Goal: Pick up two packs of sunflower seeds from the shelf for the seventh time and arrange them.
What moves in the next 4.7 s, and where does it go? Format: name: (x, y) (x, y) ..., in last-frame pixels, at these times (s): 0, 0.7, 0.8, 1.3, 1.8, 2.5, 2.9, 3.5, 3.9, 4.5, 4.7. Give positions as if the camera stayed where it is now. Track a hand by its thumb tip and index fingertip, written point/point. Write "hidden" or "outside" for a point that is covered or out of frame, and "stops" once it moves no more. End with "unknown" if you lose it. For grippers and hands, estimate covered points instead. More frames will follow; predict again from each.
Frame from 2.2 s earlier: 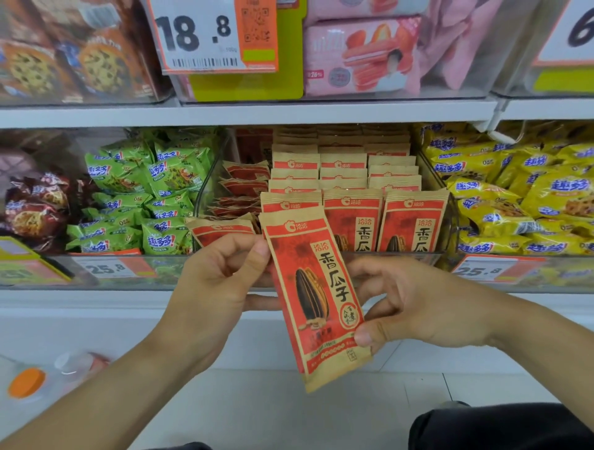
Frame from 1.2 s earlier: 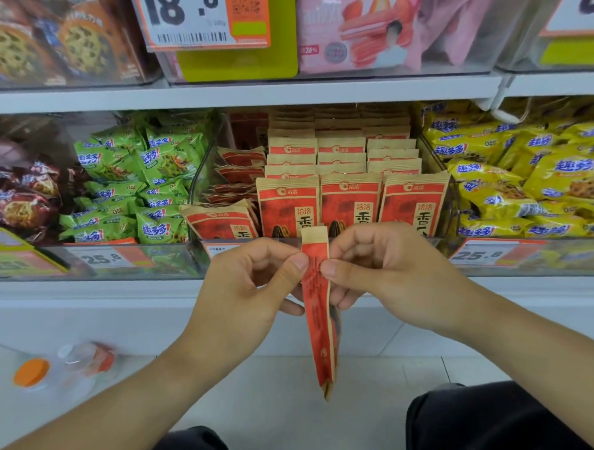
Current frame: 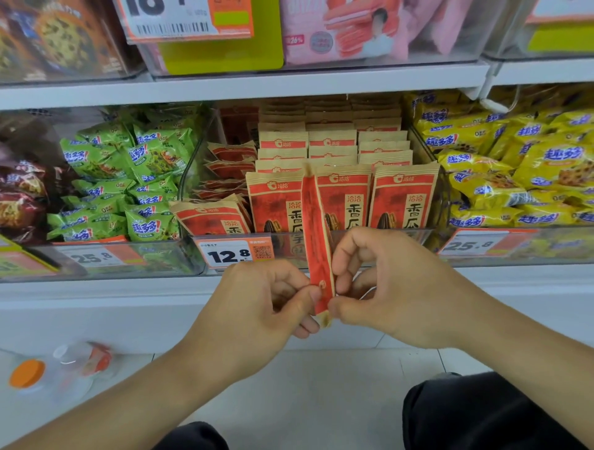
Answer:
red and tan sunflower seed packs: (318, 249) (320, 255) (319, 257) (319, 263) (324, 270) (323, 309) (331, 289) (324, 313) (298, 272) (303, 263) (305, 258)
left hand: (315, 290)/(317, 303) (320, 297)/(311, 311) (323, 297)/(313, 309) (296, 281)/(306, 265) (294, 267)/(290, 226) (313, 256)/(316, 268) (338, 298)/(320, 294) (315, 294)/(289, 272) (291, 255)/(263, 246) (332, 291)/(317, 272) (311, 288)/(319, 263)
right hand: (329, 309)/(334, 277) (340, 317)/(341, 278) (340, 318)/(341, 281) (316, 283)/(331, 261) (346, 232)/(349, 235) (323, 259)/(316, 261) (331, 245)/(327, 248) (301, 291)/(307, 274) (327, 344)/(336, 337) (322, 334)/(329, 329) (304, 349)/(315, 325)

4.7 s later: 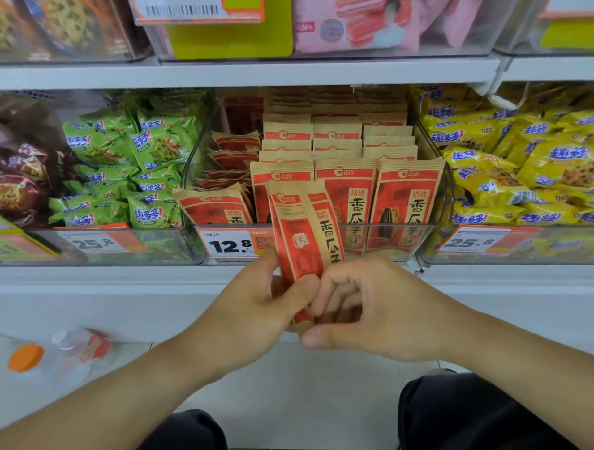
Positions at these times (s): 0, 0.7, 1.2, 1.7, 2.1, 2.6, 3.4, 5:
red and tan sunflower seed packs: (308, 249) (324, 297) (317, 322) (323, 272) (327, 264) (323, 260) (326, 262) (218, 126)
left hand: (313, 279)/(321, 255) (300, 261)/(302, 228) (306, 262)/(281, 196) (334, 307)/(298, 194) (342, 326)/(287, 195) (323, 317)/(286, 198) (343, 323)/(312, 201) (212, 224)/(193, 172)
right hand: (304, 338)/(316, 316) (343, 254)/(348, 248) (326, 273)/(330, 265) (350, 228)/(352, 229) (357, 230)/(350, 218) (341, 256)/(340, 216) (348, 262)/(343, 220) (253, 145)/(234, 124)

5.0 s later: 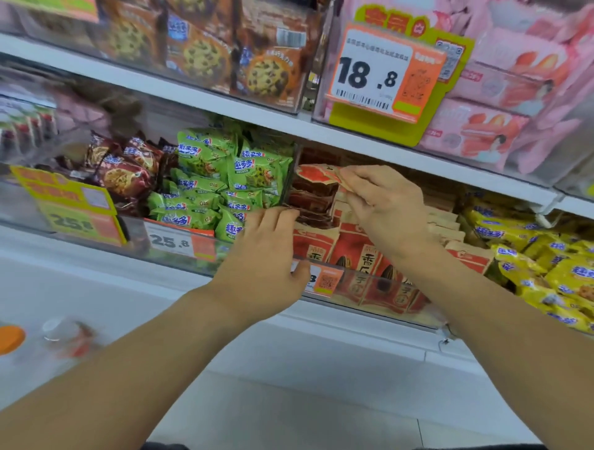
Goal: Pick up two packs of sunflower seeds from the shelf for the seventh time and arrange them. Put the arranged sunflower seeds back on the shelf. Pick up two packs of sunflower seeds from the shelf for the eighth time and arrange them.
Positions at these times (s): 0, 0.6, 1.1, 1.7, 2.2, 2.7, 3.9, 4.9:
red and tan sunflower seed packs: (325, 176) (311, 165) (312, 163) (315, 151) (315, 150) hidden hidden hidden
red and tan sunflower seed packs: hidden hidden hidden hidden hidden (312, 175) (398, 322) (394, 290)
left hand: (309, 256)/(300, 208) (313, 236)/(296, 216) (310, 227)/(297, 218) (311, 225)/(298, 219) (310, 224)/(298, 215) (311, 228)/(298, 214) (388, 289)/(382, 293) (371, 268)/(379, 280)
right hand: (349, 199)/(340, 179) (316, 163)/(320, 160) (316, 166)/(318, 169) (301, 167)/(312, 163) (320, 164)/(321, 156) (332, 175)/(329, 176) (417, 279)/(401, 289) (425, 340)/(408, 299)

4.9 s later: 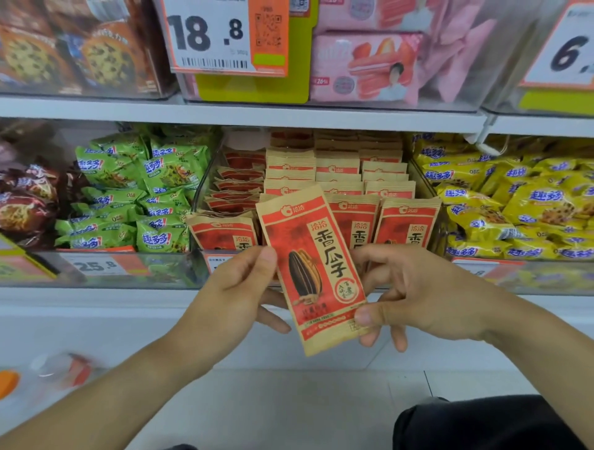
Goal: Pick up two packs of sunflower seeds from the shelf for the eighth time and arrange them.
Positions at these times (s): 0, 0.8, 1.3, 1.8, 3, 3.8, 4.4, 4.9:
red and tan sunflower seed packs: (314, 269) (323, 311) (324, 328) (338, 289) (313, 296) (319, 326) (342, 276) (330, 260)
left hand: (278, 252)/(300, 260) (303, 275)/(309, 286) (317, 276)/(311, 294) (321, 344)/(318, 365) (288, 268)/(312, 267) (319, 280)/(328, 271) (329, 315)/(322, 314) (318, 292)/(308, 318)
right hand: (353, 315)/(334, 274) (313, 283)/(324, 292) (323, 270)/(333, 296) (339, 248)/(349, 279) (346, 249)/(353, 238) (333, 273)/(326, 270) (361, 233)/(357, 237) (320, 304)/(342, 266)

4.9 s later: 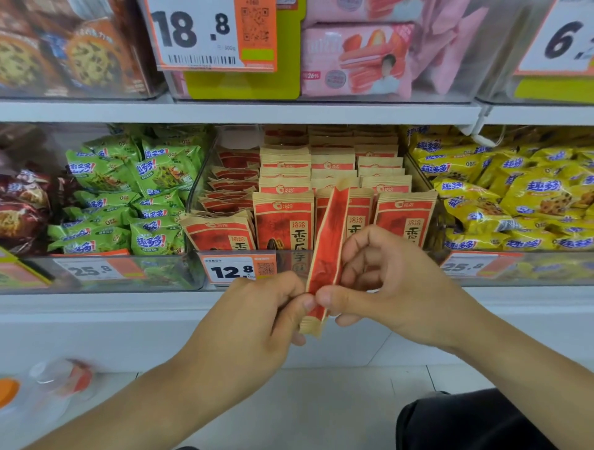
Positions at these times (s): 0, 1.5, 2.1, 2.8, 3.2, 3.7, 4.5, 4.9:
red and tan sunflower seed packs: (327, 257) (316, 305) (311, 332) (333, 291) (322, 277) (318, 276) (311, 224) (236, 163)
left hand: (315, 290)/(306, 316) (297, 266)/(303, 235) (301, 265)/(320, 257) (339, 331)/(307, 217) (324, 340)/(290, 214) (344, 323)/(298, 213) (238, 241)/(217, 183) (208, 248)/(207, 203)
right hand: (318, 302)/(339, 263) (351, 247)/(351, 251) (332, 268)/(337, 266) (366, 220)/(367, 227) (328, 293)/(336, 193) (331, 293)/(333, 192) (321, 239)/(334, 192) (262, 173)/(249, 145)

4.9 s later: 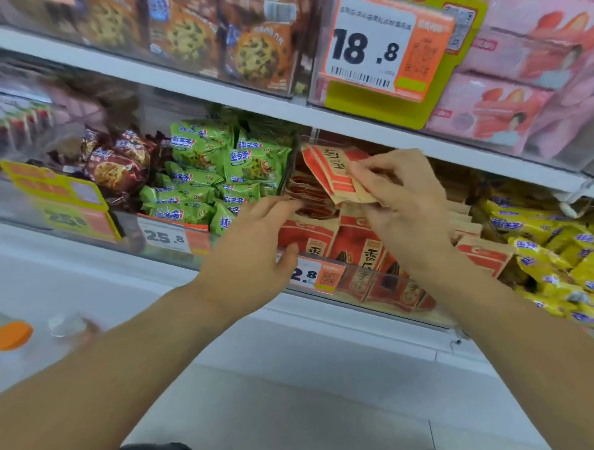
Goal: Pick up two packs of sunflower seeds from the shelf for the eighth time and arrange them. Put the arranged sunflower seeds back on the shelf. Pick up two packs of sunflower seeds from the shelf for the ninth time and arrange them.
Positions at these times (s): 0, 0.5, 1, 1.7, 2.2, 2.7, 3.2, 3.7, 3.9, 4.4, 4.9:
red and tan sunflower seed packs: (339, 174) (318, 153) (320, 143) (315, 149) hidden hidden hidden hidden hidden hidden hidden
red and tan sunflower seed packs: hidden hidden hidden hidden hidden (312, 179) (380, 261) (393, 295) (382, 267) (388, 263) (371, 287)
left hand: (294, 245)/(302, 203) (292, 234)/(296, 205) (296, 231)/(299, 209) (297, 234)/(304, 212) (297, 239)/(301, 212) (297, 235)/(294, 195) (354, 220)/(363, 215) (361, 270)/(368, 275) (352, 251)/(358, 249) (384, 272)/(366, 243) (340, 242)/(356, 250)
right hand: (358, 189)/(359, 160) (339, 165)/(325, 150) (332, 141)/(344, 142) (314, 152)/(319, 148) (323, 179)/(321, 180) (337, 166)/(334, 171) (438, 185)/(431, 179) (437, 248)/(412, 256) (423, 306)/(395, 291) (429, 301)/(402, 274) (405, 312)/(393, 308)

